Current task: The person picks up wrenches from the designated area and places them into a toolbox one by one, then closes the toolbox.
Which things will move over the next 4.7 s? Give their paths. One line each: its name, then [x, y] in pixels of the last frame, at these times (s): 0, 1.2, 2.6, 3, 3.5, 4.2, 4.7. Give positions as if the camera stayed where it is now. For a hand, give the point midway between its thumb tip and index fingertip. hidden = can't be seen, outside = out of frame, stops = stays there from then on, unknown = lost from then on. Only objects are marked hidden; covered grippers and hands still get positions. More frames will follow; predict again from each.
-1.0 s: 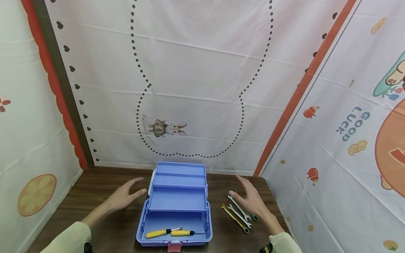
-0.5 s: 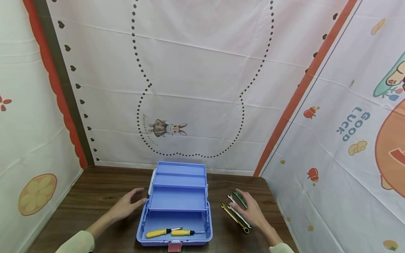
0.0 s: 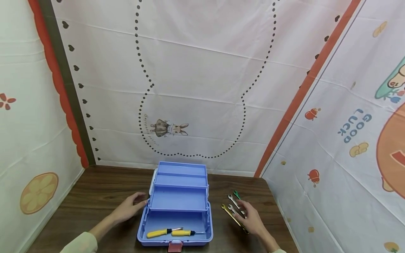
gold wrench: [235, 219] [235, 219] [235, 220] [235, 221] [235, 220] [229, 210] [220, 204]
right hand: [232, 208] [227, 219] [228, 221] [228, 221] [227, 219] [221, 208] [210, 204]

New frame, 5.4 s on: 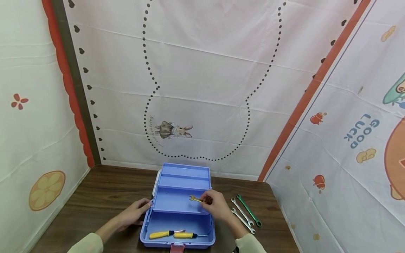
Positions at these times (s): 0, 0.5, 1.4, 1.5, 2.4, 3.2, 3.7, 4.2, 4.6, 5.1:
gold wrench: [207, 202] [198, 204] [187, 205] stops
right hand: [198, 204] [189, 206] [178, 206] [178, 207] [178, 205] [197, 201] [229, 204] [240, 212] [236, 216] [234, 217]

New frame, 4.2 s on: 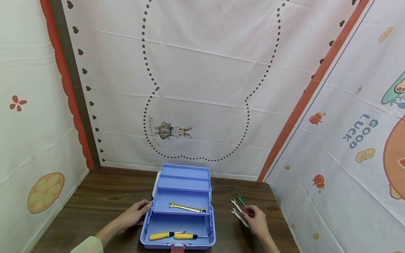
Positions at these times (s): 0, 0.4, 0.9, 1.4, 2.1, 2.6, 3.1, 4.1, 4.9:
silver wrench: [242, 220] [242, 220] [241, 220] [241, 222] [241, 222] [240, 223] [239, 222] [229, 209] [214, 202]
right hand: [240, 213] [236, 216] [234, 217] [233, 221] [233, 221] [234, 222] [232, 219] [220, 206] [205, 202]

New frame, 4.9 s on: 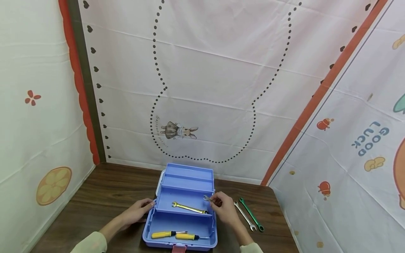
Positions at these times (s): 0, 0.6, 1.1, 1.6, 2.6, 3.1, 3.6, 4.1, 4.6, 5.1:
silver wrench: [218, 204] [203, 202] [193, 202] [188, 204] [183, 208] stops
right hand: [208, 203] [193, 203] [184, 203] [178, 204] [176, 206] [180, 203] [198, 200] [219, 196] [234, 199] [243, 203]

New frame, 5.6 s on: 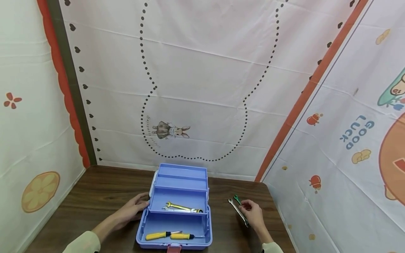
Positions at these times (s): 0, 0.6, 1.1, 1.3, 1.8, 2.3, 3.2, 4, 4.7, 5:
silver wrench: [239, 213] [238, 212] [238, 213] [238, 214] [237, 214] [237, 215] [238, 216] [237, 215] [233, 210] [231, 205]
right hand: [238, 207] [234, 211] [234, 212] [233, 213] [233, 214] [232, 215] [232, 217] [232, 216] [226, 210] [225, 204]

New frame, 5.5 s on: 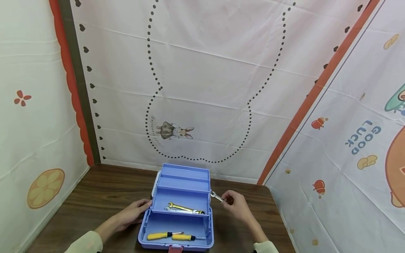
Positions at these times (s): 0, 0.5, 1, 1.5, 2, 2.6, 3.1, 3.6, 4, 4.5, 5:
silver wrench: [227, 202] [216, 202] [209, 201] [200, 200] [191, 204] [188, 205] [187, 206] stops
right hand: [220, 203] [209, 203] [202, 202] [193, 202] [183, 206] [181, 208] [181, 208] [181, 208] [180, 207] [181, 207] [184, 205]

